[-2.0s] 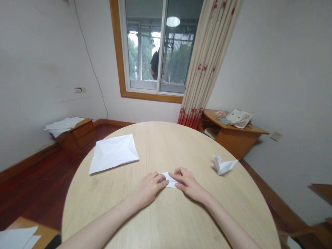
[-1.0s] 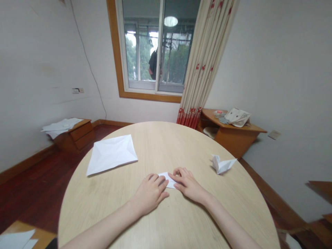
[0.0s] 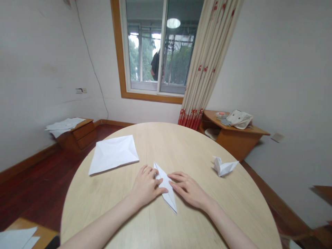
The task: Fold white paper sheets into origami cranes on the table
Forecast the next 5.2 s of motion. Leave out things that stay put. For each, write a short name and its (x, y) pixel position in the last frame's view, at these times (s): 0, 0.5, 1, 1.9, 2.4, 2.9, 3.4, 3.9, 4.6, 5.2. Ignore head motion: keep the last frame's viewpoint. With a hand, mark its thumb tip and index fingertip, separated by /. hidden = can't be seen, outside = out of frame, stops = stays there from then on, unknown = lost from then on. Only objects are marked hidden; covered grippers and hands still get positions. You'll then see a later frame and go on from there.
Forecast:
left hand: (168, 190)/(163, 183) (165, 188)/(164, 181) (163, 184)/(161, 183) (162, 187)/(165, 185) (160, 186)/(167, 186) (161, 186)/(167, 187) (160, 186)/(167, 186) (166, 188)/(165, 186) (165, 188)/(165, 184) (163, 191)/(165, 185)
right hand: (172, 184)/(167, 189) (172, 185)/(167, 190) (175, 187)/(168, 190) (170, 188)/(166, 184) (169, 190)/(170, 188) (172, 182)/(173, 186) (173, 183)/(173, 187) (173, 185)/(173, 188) (171, 184)/(173, 184) (175, 185)/(175, 185)

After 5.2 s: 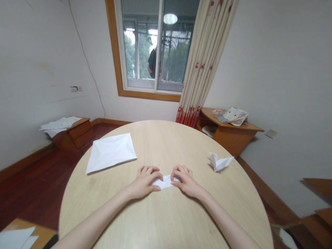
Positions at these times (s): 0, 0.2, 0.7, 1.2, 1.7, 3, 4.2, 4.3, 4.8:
left hand: (160, 188)/(163, 181) (161, 189)/(163, 182) (162, 190)/(165, 183) (159, 189)/(166, 186) (160, 186)/(165, 187) (161, 179)/(161, 184) (159, 179)/(157, 178) stops
right hand: (172, 181)/(172, 181) (173, 181)/(172, 182) (171, 181)/(165, 184) (169, 187)/(164, 186) (169, 184)/(165, 186) (168, 178)/(167, 183) (168, 178)/(170, 180) stops

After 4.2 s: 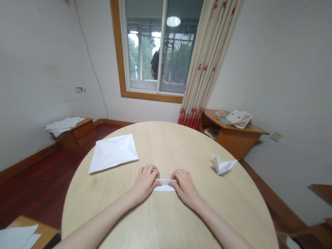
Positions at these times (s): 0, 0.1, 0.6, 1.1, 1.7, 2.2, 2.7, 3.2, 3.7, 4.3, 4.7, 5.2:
left hand: (161, 180)/(159, 179) (161, 179)/(159, 179) (161, 180)/(161, 179) (162, 185)/(162, 184) (161, 185)/(161, 184) (163, 186)/(162, 179) (162, 187)/(162, 180) (160, 188)/(162, 181) (159, 179)/(161, 179) (159, 180)/(160, 178) (160, 182)/(161, 178) (158, 177)/(159, 178)
right hand: (170, 180)/(172, 182) (170, 179)/(172, 182) (172, 180)/(170, 183) (168, 187)/(167, 186) (168, 185)/(167, 187) (168, 184)/(166, 187) (168, 183)/(166, 185) (169, 179)/(165, 183) (169, 181)/(165, 180) (168, 183)/(162, 180) (167, 185)/(162, 183) (169, 188)/(164, 190)

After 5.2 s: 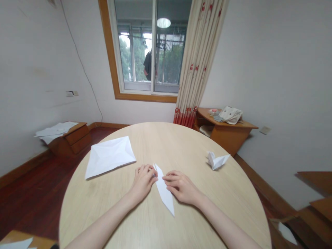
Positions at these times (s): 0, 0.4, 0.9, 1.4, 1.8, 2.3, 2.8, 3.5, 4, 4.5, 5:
partly folded white paper crane: (164, 189) (164, 190) (162, 190) (162, 191) (163, 191) (163, 190) (163, 191) (164, 190) (166, 188) (167, 183) (163, 173)
left hand: (156, 177)/(157, 178) (156, 180)/(158, 182) (155, 190)/(159, 183) (158, 191)/(161, 184) (161, 183)/(160, 184) (160, 183)/(159, 168) (159, 183)/(160, 177) (160, 184)/(160, 181) (160, 182)/(161, 178) (155, 175)/(162, 167) (156, 176)/(163, 165)
right hand: (167, 187)/(162, 189) (170, 187)/(161, 184) (165, 187)/(162, 184) (166, 186)/(164, 185) (165, 181)/(167, 183) (165, 182)/(164, 172) (165, 182)/(160, 175) (166, 180)/(166, 177) (167, 179)/(169, 182) (168, 176)/(168, 179) (172, 177)/(167, 177)

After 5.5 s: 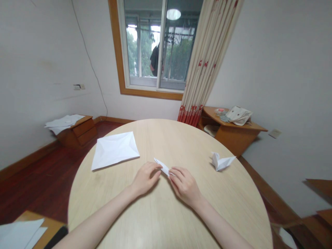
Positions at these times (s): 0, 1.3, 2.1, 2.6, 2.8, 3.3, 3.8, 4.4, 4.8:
partly folded white paper crane: (166, 171) (164, 186) (165, 188) (164, 174) (165, 173) stops
left hand: (159, 171)/(163, 169) (160, 173)/(160, 175) (157, 187)/(162, 178) (160, 183)/(162, 177) (161, 179)/(162, 177) (162, 180)/(162, 174) (162, 181)/(162, 172) (163, 183)/(163, 178) (164, 178)/(165, 176)
right hand: (171, 178)/(166, 178) (172, 181)/(164, 182) (170, 186)/(166, 184) (169, 183)/(167, 186) (169, 180)/(167, 184) (169, 178)/(169, 181) (170, 178)/(169, 176) (171, 177)/(171, 176) (170, 174)/(171, 180)

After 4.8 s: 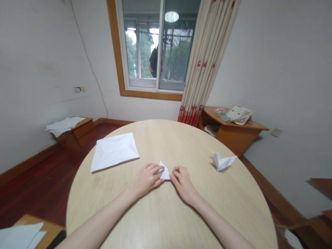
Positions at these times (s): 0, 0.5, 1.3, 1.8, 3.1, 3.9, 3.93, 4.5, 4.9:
left hand: (164, 179)/(166, 177) (162, 177)/(165, 169) (164, 176)/(164, 180) (165, 177)/(166, 180) (165, 176)/(167, 177) (163, 175)/(160, 162) (163, 175)/(160, 162) (163, 175)/(160, 169) (163, 175)/(167, 174)
right hand: (170, 175)/(171, 181) (170, 175)/(171, 178) (172, 175)/(169, 175) (171, 176)/(171, 179) (167, 180)/(166, 180) (170, 177)/(172, 183) (170, 177)/(171, 183) (171, 175)/(173, 180) (169, 178)/(167, 176)

